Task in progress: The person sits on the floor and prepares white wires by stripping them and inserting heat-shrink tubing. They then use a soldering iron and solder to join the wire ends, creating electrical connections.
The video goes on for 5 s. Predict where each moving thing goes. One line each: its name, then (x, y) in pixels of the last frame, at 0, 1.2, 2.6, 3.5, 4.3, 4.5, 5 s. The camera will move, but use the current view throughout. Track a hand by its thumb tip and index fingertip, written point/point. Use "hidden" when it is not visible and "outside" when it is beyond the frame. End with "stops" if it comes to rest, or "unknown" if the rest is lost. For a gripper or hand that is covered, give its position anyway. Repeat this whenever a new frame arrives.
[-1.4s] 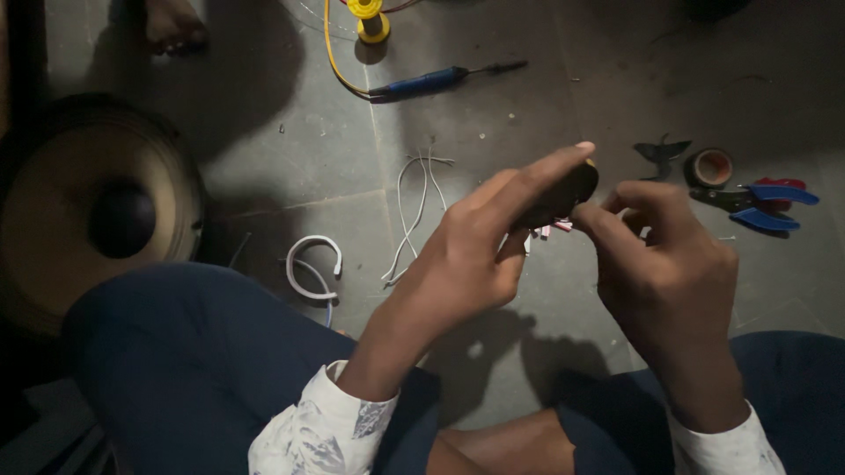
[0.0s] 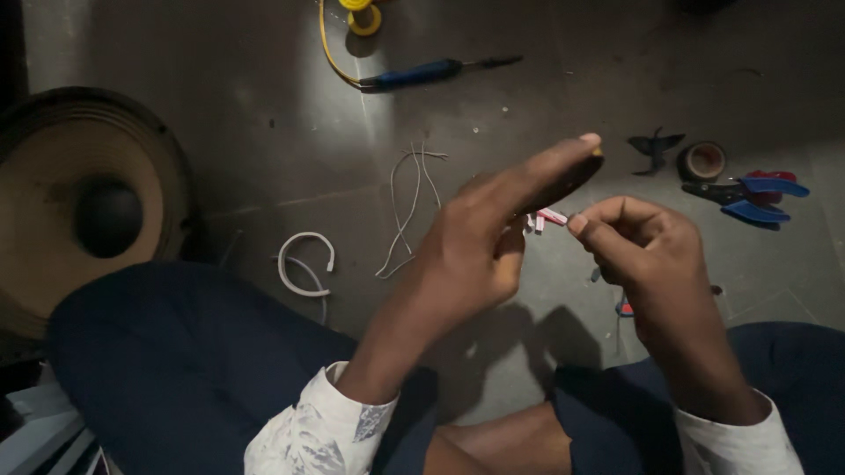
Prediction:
round yellow flux tin: (565, 178) hidden (430, 189) (534, 173) (564, 181) stops
short white wire: (572, 220) (577, 275) (583, 263) (563, 203) hidden hidden hidden
left hand: (509, 232)/(584, 142) (524, 212)/(510, 169) (428, 207)/(402, 167) (522, 214)/(527, 128) (537, 223)/(571, 144) (535, 224)/(572, 149) (531, 223)/(580, 160)
right hand: (582, 225)/(577, 235) (565, 216)/(563, 217) (583, 198)/(582, 193) (575, 208)/(575, 191) (561, 223)/(565, 205) stops

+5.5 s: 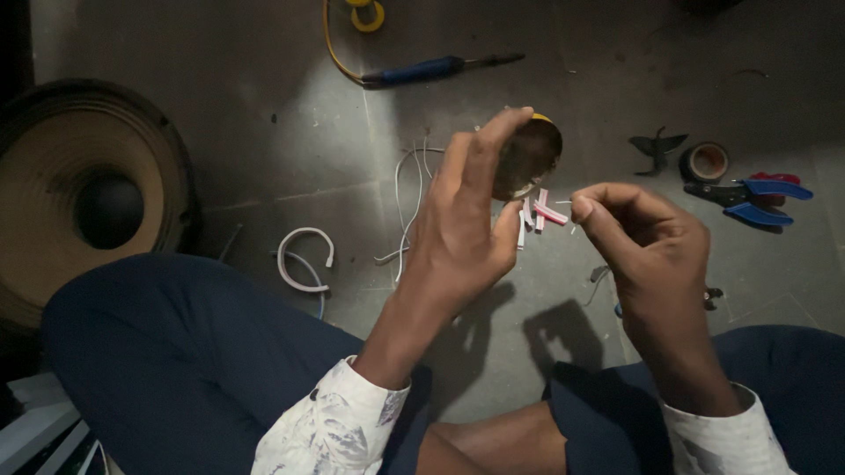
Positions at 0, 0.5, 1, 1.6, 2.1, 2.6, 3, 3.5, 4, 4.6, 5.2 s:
round yellow flux tin: (527, 157) (553, 176) (561, 180) (511, 148) (354, 98) (368, 114) (379, 118) (471, 136) (479, 136) (478, 136) (494, 141)
short white wire: (578, 230) (555, 209) (569, 212) (587, 215) (619, 181) (614, 195) (614, 195) hidden hidden hidden hidden
short white wire: (419, 245) (419, 245) (419, 245) (419, 245) (419, 245) (419, 245) (471, 201) (500, 154) (501, 162) (502, 170) (531, 170)
left hand: (516, 202)/(521, 108) (533, 211)/(563, 132) (524, 220)/(579, 150) (504, 196)/(498, 106) (407, 136)/(306, 71) (410, 145)/(323, 77) (416, 160)/(350, 64) (486, 187)/(465, 72) (501, 184)/(478, 78) (499, 173)/(472, 83) (496, 210)/(501, 84)
right hand: (584, 208)/(577, 197) (569, 215)/(570, 201) (564, 223)/(564, 204) (592, 204)/(588, 197) (590, 172)/(600, 150) (482, 204)/(511, 206) (494, 181)/(494, 178) (528, 171)/(532, 153) (529, 177)/(534, 164) (528, 185)/(532, 180) (552, 182)/(550, 157)

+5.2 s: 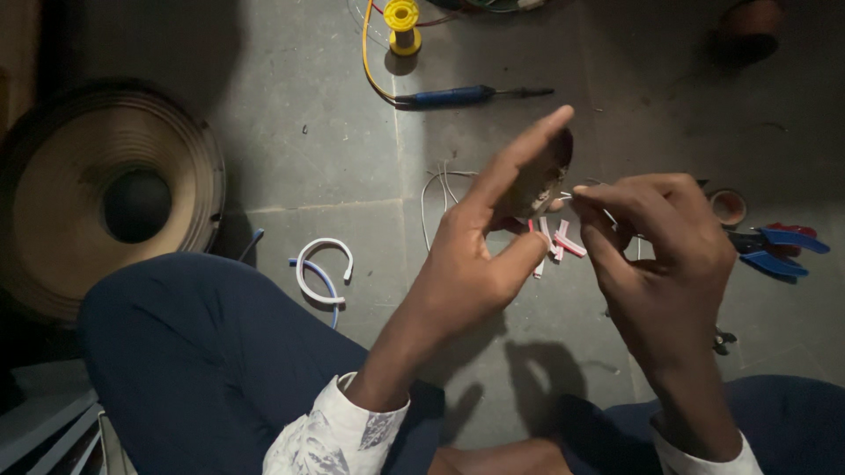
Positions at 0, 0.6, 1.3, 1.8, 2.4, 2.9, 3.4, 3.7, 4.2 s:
round yellow flux tin: (539, 174) (554, 193) (535, 173) (539, 169) (563, 175) (566, 185) (568, 185) (567, 187) (515, 159)
short white wire: (588, 207) (602, 235) (619, 268) (594, 195) (581, 210) (588, 207) (580, 212) (578, 214) (621, 220)
left hand: (533, 240)/(552, 121) (542, 257)/(584, 155) (547, 224)/(553, 116) (511, 172)/(543, 116) (549, 195)/(555, 119) (557, 203)/(558, 114) (556, 204)/(558, 115) (556, 205)/(556, 117) (499, 172)/(491, 91)
right hand: (585, 216)/(586, 193) (576, 216)/(578, 201) (596, 212)/(590, 195) (607, 213)/(605, 195) (582, 221)/(618, 183) (594, 221)/(641, 186) (586, 225)/(641, 181) (587, 226)/(645, 185) (623, 214)/(664, 179)

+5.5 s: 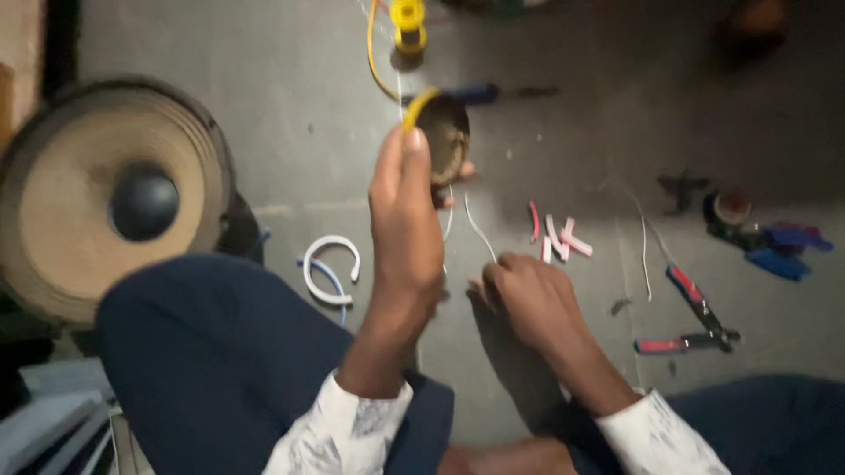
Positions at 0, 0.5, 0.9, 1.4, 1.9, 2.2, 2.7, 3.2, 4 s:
round yellow flux tin: (438, 137) (459, 150) (459, 151) (476, 160) (492, 166) (494, 170) (516, 169) (538, 172) (566, 187)
short white wire: (490, 251) (479, 247) (525, 211) (568, 184) (577, 183) (578, 185) (605, 185) (605, 200) (637, 215)
left hand: (412, 137)/(446, 121) (437, 143)/(464, 129) (436, 144)/(462, 130) (457, 152)/(481, 137) (472, 158)/(498, 146) (474, 162)/(496, 146) (490, 163)/(518, 151) (519, 170)/(544, 155) (560, 191)/(576, 168)
right hand: (477, 284)/(492, 282) (481, 250)/(493, 246) (527, 225)/(518, 214) (572, 198)/(558, 192) (576, 199)/(570, 185) (577, 198)/(572, 193) (599, 194)/(598, 187) (592, 203)/(592, 188) (577, 225)/(571, 208)

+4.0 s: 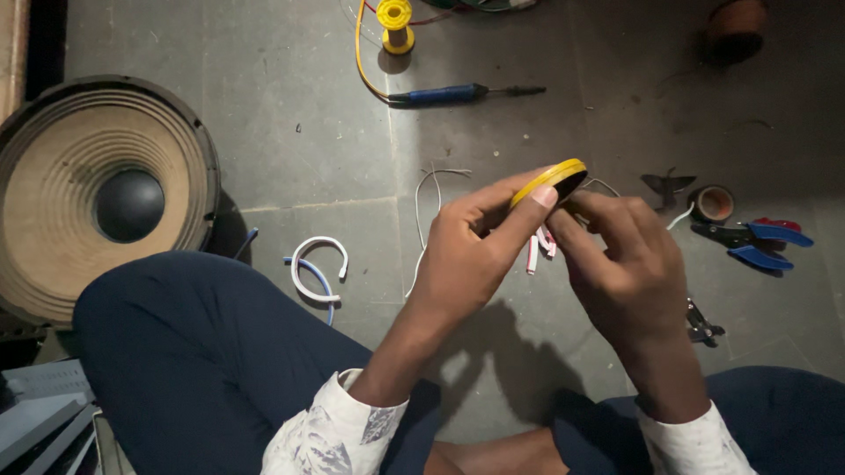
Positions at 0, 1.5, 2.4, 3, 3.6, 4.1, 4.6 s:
round yellow flux tin: (551, 189) (537, 175) (533, 184) (543, 185) (547, 188) (550, 190) (530, 178)
short white wire: (621, 218) (567, 214) (612, 218) (569, 200) hidden hidden (600, 215)
left hand: (544, 193)/(561, 169) (520, 183)/(543, 155) (513, 185)/(535, 170) (535, 190)/(547, 176) (542, 196)/(551, 177) (544, 198)/(551, 176) (524, 184)/(531, 163)
right hand: (564, 227)/(557, 210) (572, 221)/(568, 217) (590, 212)/(592, 194) (578, 208)/(580, 202) (573, 217)/(572, 201) (570, 219)/(566, 203) (586, 209)/(585, 197)

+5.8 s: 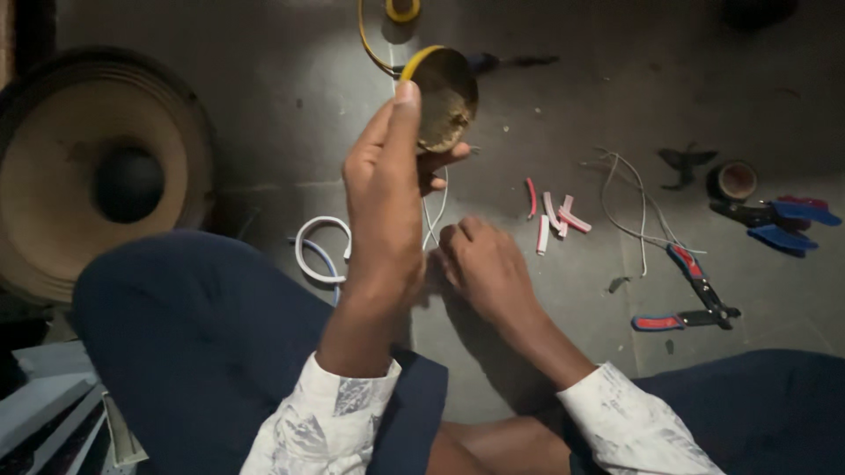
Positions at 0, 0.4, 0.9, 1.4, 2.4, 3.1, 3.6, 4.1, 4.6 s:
round yellow flux tin: (438, 99) (410, 90) (444, 105) (460, 109) (468, 114) (503, 130) (533, 153) (539, 156) (549, 161)
short white wire: (433, 237) (459, 262) (467, 278) (470, 260) (476, 223) (561, 230) (600, 192) (597, 196) (592, 204)
left hand: (400, 94)/(446, 99) (372, 84)/(418, 89) (409, 95)/(454, 100) (428, 101)/(467, 106) (442, 102)/(469, 96) (475, 117)/(503, 117) (505, 137)/(534, 142) (514, 140)/(545, 151) (530, 152)/(559, 150)
right hand: (445, 255)/(451, 246) (492, 281)/(498, 269) (472, 245)/(484, 243) (469, 228)/(488, 232) (472, 228)/(481, 224) (569, 186)/(567, 177) (585, 190)/(586, 171) (571, 193)/(569, 171) (559, 201)/(563, 175)

